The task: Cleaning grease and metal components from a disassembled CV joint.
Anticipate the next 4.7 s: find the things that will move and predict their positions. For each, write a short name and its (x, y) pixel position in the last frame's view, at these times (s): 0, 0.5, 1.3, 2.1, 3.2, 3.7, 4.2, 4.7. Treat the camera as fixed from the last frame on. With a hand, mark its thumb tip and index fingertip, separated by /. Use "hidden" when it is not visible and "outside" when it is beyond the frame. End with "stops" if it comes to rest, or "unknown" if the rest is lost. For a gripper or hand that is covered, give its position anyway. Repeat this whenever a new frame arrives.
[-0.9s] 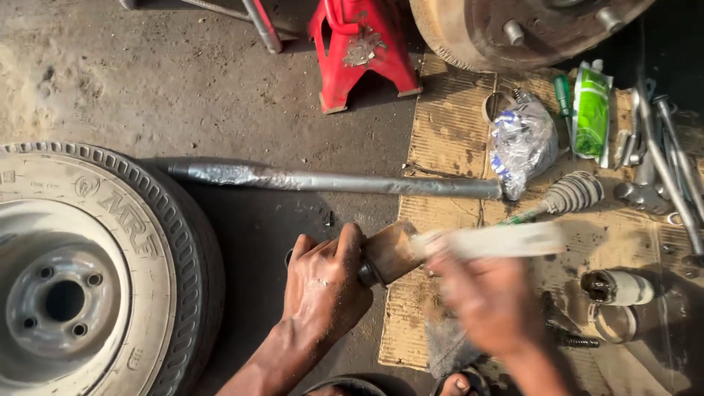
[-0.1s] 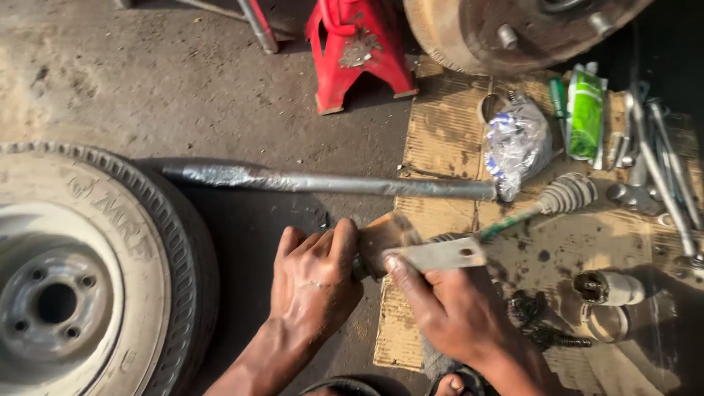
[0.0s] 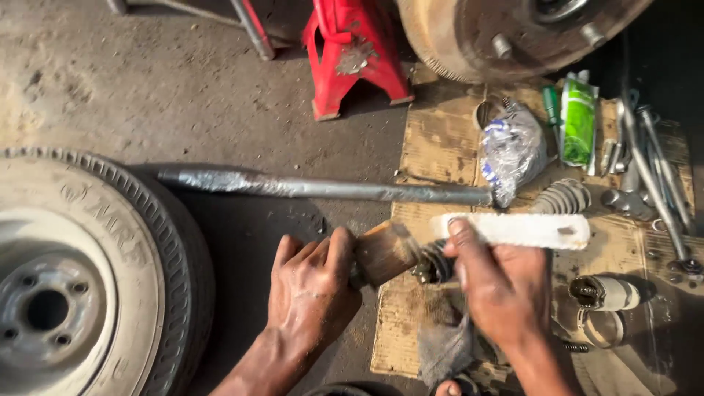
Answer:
rusty cylindrical CV joint housing: (384, 252) (381, 245) (380, 247) (376, 251) (366, 247) (370, 246) hidden hidden
flat metal scraper blade: (512, 231) (488, 231) (444, 283) (500, 261) (402, 368) stops
grey cloth rag: (445, 350) (445, 350) (445, 350) (445, 350) (445, 350) (626, 267) (354, 253) (400, 247)
left hand: (340, 277)/(345, 251) (339, 276)/(341, 250) (339, 276)/(344, 244) (346, 278)/(344, 244) (347, 270)/(337, 236) (336, 267)/(338, 238) (373, 288)/(381, 250) (363, 281)/(352, 242)
right hand: (442, 243)/(434, 263) (427, 247)/(415, 260) (414, 275)/(397, 269) (431, 264)/(419, 270) (437, 357)/(451, 319) (582, 269)/(602, 244) (336, 321)/(319, 255) (370, 304)/(374, 251)

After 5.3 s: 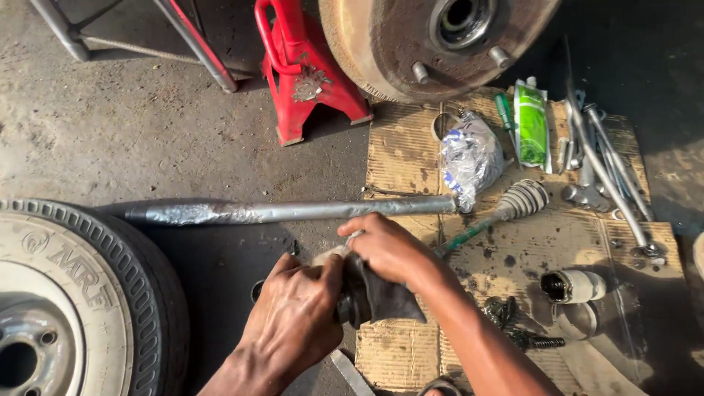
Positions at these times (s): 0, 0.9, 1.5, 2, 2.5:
rusty cylindrical CV joint housing: (352, 295) (357, 254) (361, 273) (350, 295) (340, 316)
grey cloth rag: (374, 284) (418, 259) (393, 301) (351, 272) (375, 288)
left hand: (319, 309)/(333, 265) (338, 288)/(327, 251) (365, 309)/(337, 279) (361, 289)/(332, 275) (364, 316)/(347, 295)
right hand: (358, 244)/(348, 235) (453, 260)/(446, 213) (423, 225)/(410, 220) (364, 275)/(393, 225) (380, 260)/(381, 250)

